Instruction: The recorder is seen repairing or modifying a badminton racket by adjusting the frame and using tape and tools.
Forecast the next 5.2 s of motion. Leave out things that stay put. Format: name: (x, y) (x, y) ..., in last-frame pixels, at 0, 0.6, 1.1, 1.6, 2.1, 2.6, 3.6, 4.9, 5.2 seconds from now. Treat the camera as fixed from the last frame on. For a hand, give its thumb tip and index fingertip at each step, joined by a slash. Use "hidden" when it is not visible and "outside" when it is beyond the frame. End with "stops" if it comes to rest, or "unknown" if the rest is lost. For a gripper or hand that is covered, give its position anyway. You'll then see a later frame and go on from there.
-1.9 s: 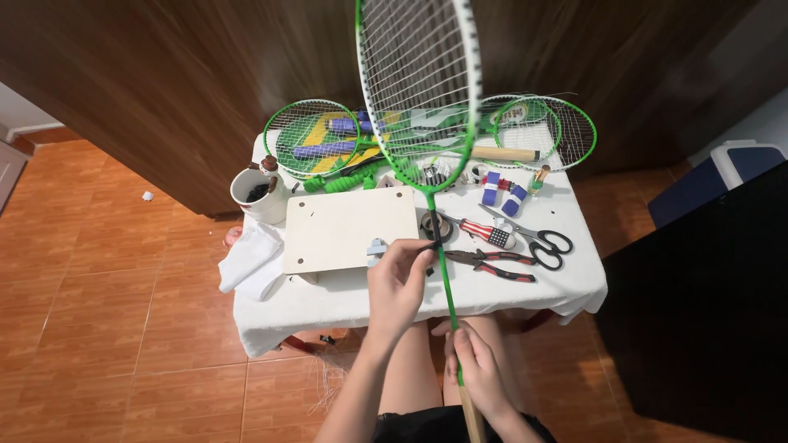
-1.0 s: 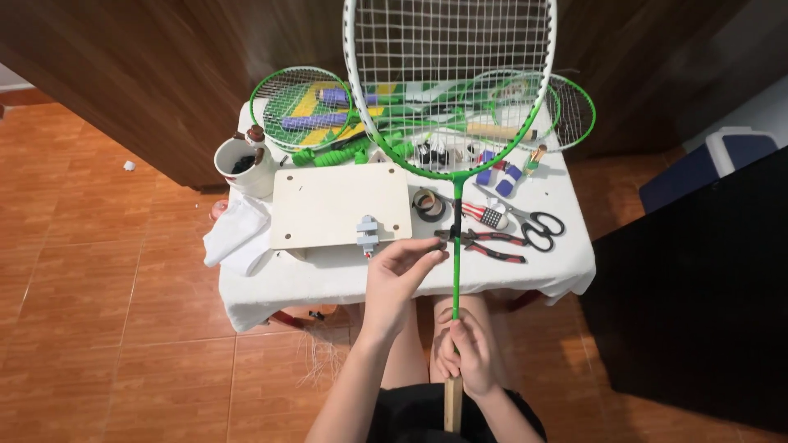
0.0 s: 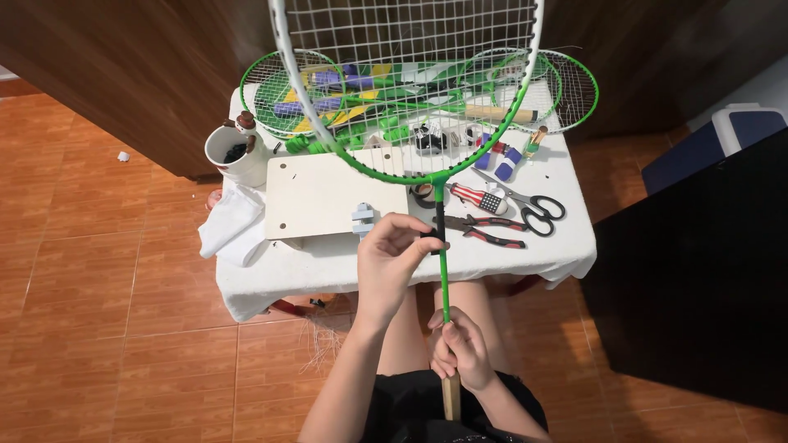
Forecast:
green and white badminton racket: (440, 182) (430, 176) (437, 174) (454, 171) (456, 172) (452, 174) (448, 168) (456, 169) (465, 170)
long black tape strip: (433, 239) (429, 230) (430, 232) (440, 223) (446, 234) (452, 240) (438, 222) (431, 217) (439, 224)
left hand: (436, 241)/(426, 229) (430, 241)/(430, 227) (424, 221)/(431, 227) (428, 225)/(436, 217) (438, 245)/(445, 227) (455, 250)/(452, 228) (442, 237)/(442, 213) (421, 215)/(428, 221) (427, 224)/(435, 205)
right hand: (451, 321)/(432, 327) (445, 325)/(440, 308) (449, 317)/(440, 317) (465, 308)/(445, 323) (468, 307)/(446, 323) (469, 309)/(446, 326) (448, 316)/(442, 302) (453, 313)/(446, 313) (460, 313)/(441, 315)

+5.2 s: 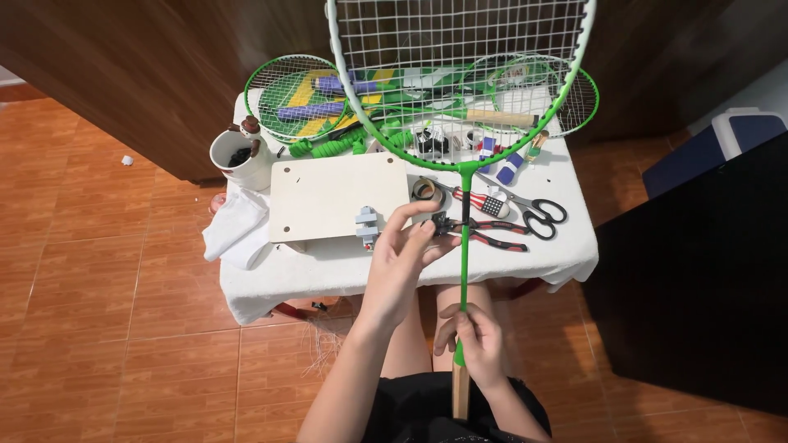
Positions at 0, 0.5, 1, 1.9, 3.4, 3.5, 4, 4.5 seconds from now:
green and white badminton racket: (467, 171) (434, 181) (441, 184) (456, 182) (460, 176) (463, 176) (469, 181) (469, 178)
long black tape strip: (441, 225) (428, 240) (439, 246) (447, 237) (437, 243) (439, 245) (438, 249) (445, 250)
left hand: (429, 225)/(437, 206) (450, 232)/(436, 224) (435, 223)/(446, 224) (449, 240)/(451, 234) (431, 220)/(437, 221) (432, 221)/(440, 222) (434, 225)/(437, 223) (439, 258)/(453, 235)
right hand: (462, 313)/(444, 316) (443, 322)/(431, 318) (447, 319)/(434, 317) (459, 318)/(435, 322) (476, 309)/(457, 322) (463, 321)/(460, 315) (468, 310)/(458, 311) (471, 309)/(458, 310)

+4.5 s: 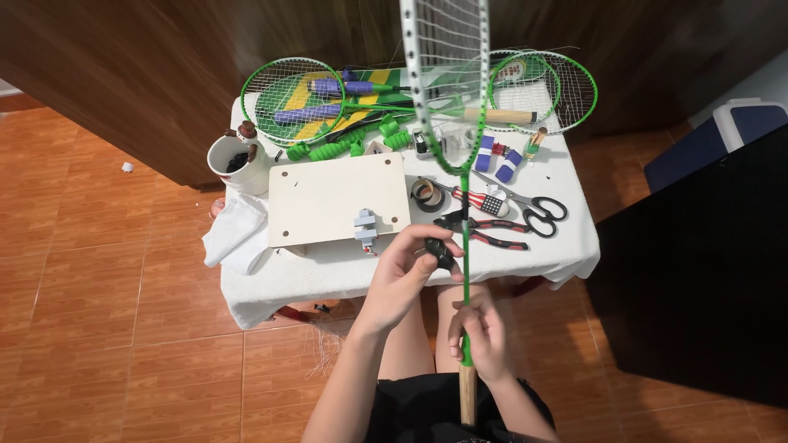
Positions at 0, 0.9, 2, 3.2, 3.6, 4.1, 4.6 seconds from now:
green and white badminton racket: (464, 177) (453, 189) (419, 187) (445, 185) (445, 191) (428, 190) (435, 184)
long black tape strip: (440, 251) (442, 226) (413, 218) (426, 221) (421, 231) (411, 225) (408, 225)
left hand: (434, 259)/(447, 235) (447, 240)/(441, 196) (414, 214)/(414, 220) (452, 227)/(418, 190) (445, 224)/(446, 228) (426, 218)/(429, 229) (420, 216)/(425, 224)
right hand: (468, 309)/(456, 309) (464, 317)/(452, 322) (447, 321)/(440, 307) (450, 318)/(446, 304) (455, 318)/(443, 314) (448, 326)/(442, 308) (460, 317)/(446, 324)

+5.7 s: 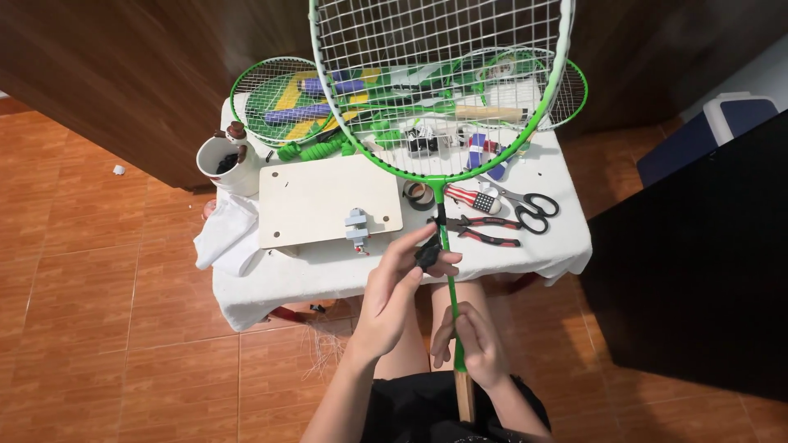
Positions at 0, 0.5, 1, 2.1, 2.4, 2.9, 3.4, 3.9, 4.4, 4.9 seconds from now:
green and white badminton racket: (438, 185) (437, 188) (423, 196) (436, 195) (437, 196) (427, 199) (431, 196) (414, 202) (426, 194) (430, 200)
long black tape strip: (428, 252) (434, 256) (413, 235) (423, 241) (421, 247) (416, 240) (415, 229) (407, 227) (411, 221) (419, 224)
left hand: (419, 269)/(431, 228) (438, 284)/(426, 246) (425, 248)/(395, 211) (428, 252)/(425, 234) (424, 259)/(430, 229) (425, 250)/(414, 217) (422, 230)/(422, 222) (412, 221)/(420, 221) (419, 215)/(422, 219) (418, 218)/(429, 224)
right hand: (464, 313)/(447, 325) (463, 316)/(447, 328) (456, 323)/(441, 336) (461, 320)/(442, 338) (459, 320)/(441, 335) (452, 332)/(440, 321) (450, 323)/(442, 333) (452, 323)/(444, 337) (456, 314)/(450, 316) (461, 322)/(447, 324)

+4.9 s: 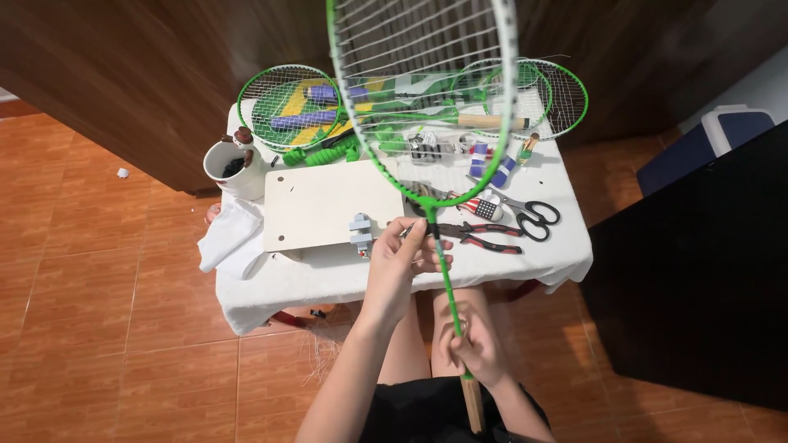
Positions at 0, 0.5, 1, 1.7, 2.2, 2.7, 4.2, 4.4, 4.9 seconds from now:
green and white badminton racket: (430, 206) (449, 196) (449, 201) (439, 205) (506, 190) (494, 197) (432, 175) (426, 180) (428, 192)
long black tape strip: (420, 229) (441, 241) (439, 235) (430, 230) (420, 233) (411, 244) hidden (390, 251) hidden
short black tape strip: hidden hidden hidden hidden (504, 201) (493, 209) (429, 202) (426, 206) (428, 212)
left hand: (418, 223)/(429, 229) (447, 247)/(450, 220) (440, 242)/(447, 229) (429, 226)/(435, 226) (421, 234)/(419, 220) (411, 255)/(409, 244) (420, 216)/(422, 199) (417, 218)/(418, 203) (425, 221)/(416, 213)
right hand: (460, 326)/(446, 329) (464, 313)/(449, 308) (468, 316)/(449, 318) (459, 318)/(446, 301) (500, 309)/(479, 300) (494, 313)/(472, 304) (444, 305)/(436, 284) (442, 306)/(437, 286) (440, 307)/(434, 290)

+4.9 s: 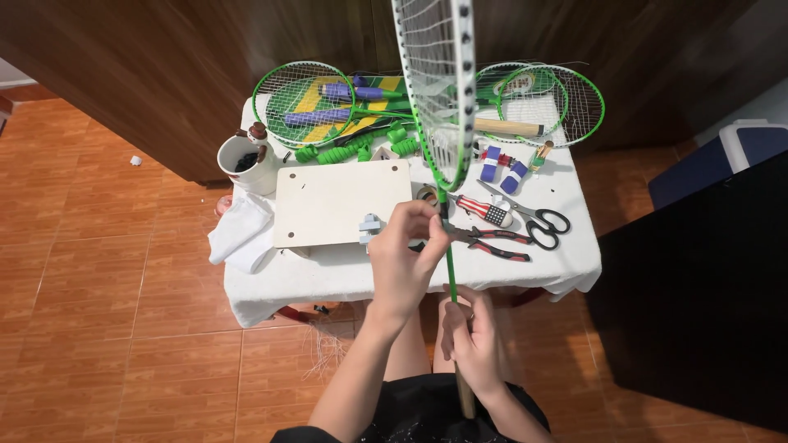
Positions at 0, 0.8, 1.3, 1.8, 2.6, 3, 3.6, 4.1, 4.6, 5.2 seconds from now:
green and white badminton racket: (442, 191) (432, 207) (440, 197) (456, 197) (445, 204) (445, 204) (446, 211) (449, 212) (460, 212) (512, 204)
short black tape strip: (443, 210) (435, 221) (442, 222) (457, 222) (445, 223) (444, 225) (444, 226) (443, 224) (448, 227) (417, 234)
left hand: (440, 220)/(431, 211) (428, 222)/(430, 221) (432, 212)/(444, 220) (445, 225)/(455, 212) (433, 223)/(442, 229) (431, 221)/(440, 227) (429, 221)/(441, 228) (426, 218)/(441, 223) (433, 223)/(445, 228) (422, 227)/(425, 223)
right hand: (450, 306)/(444, 289) (446, 315)/(441, 296) (458, 312)/(437, 312) (459, 310)/(447, 300) (455, 309)/(455, 309) (467, 307)/(454, 320) (459, 309)/(456, 311) (474, 306)/(459, 327) (470, 307)/(454, 306) (502, 300)/(478, 312)

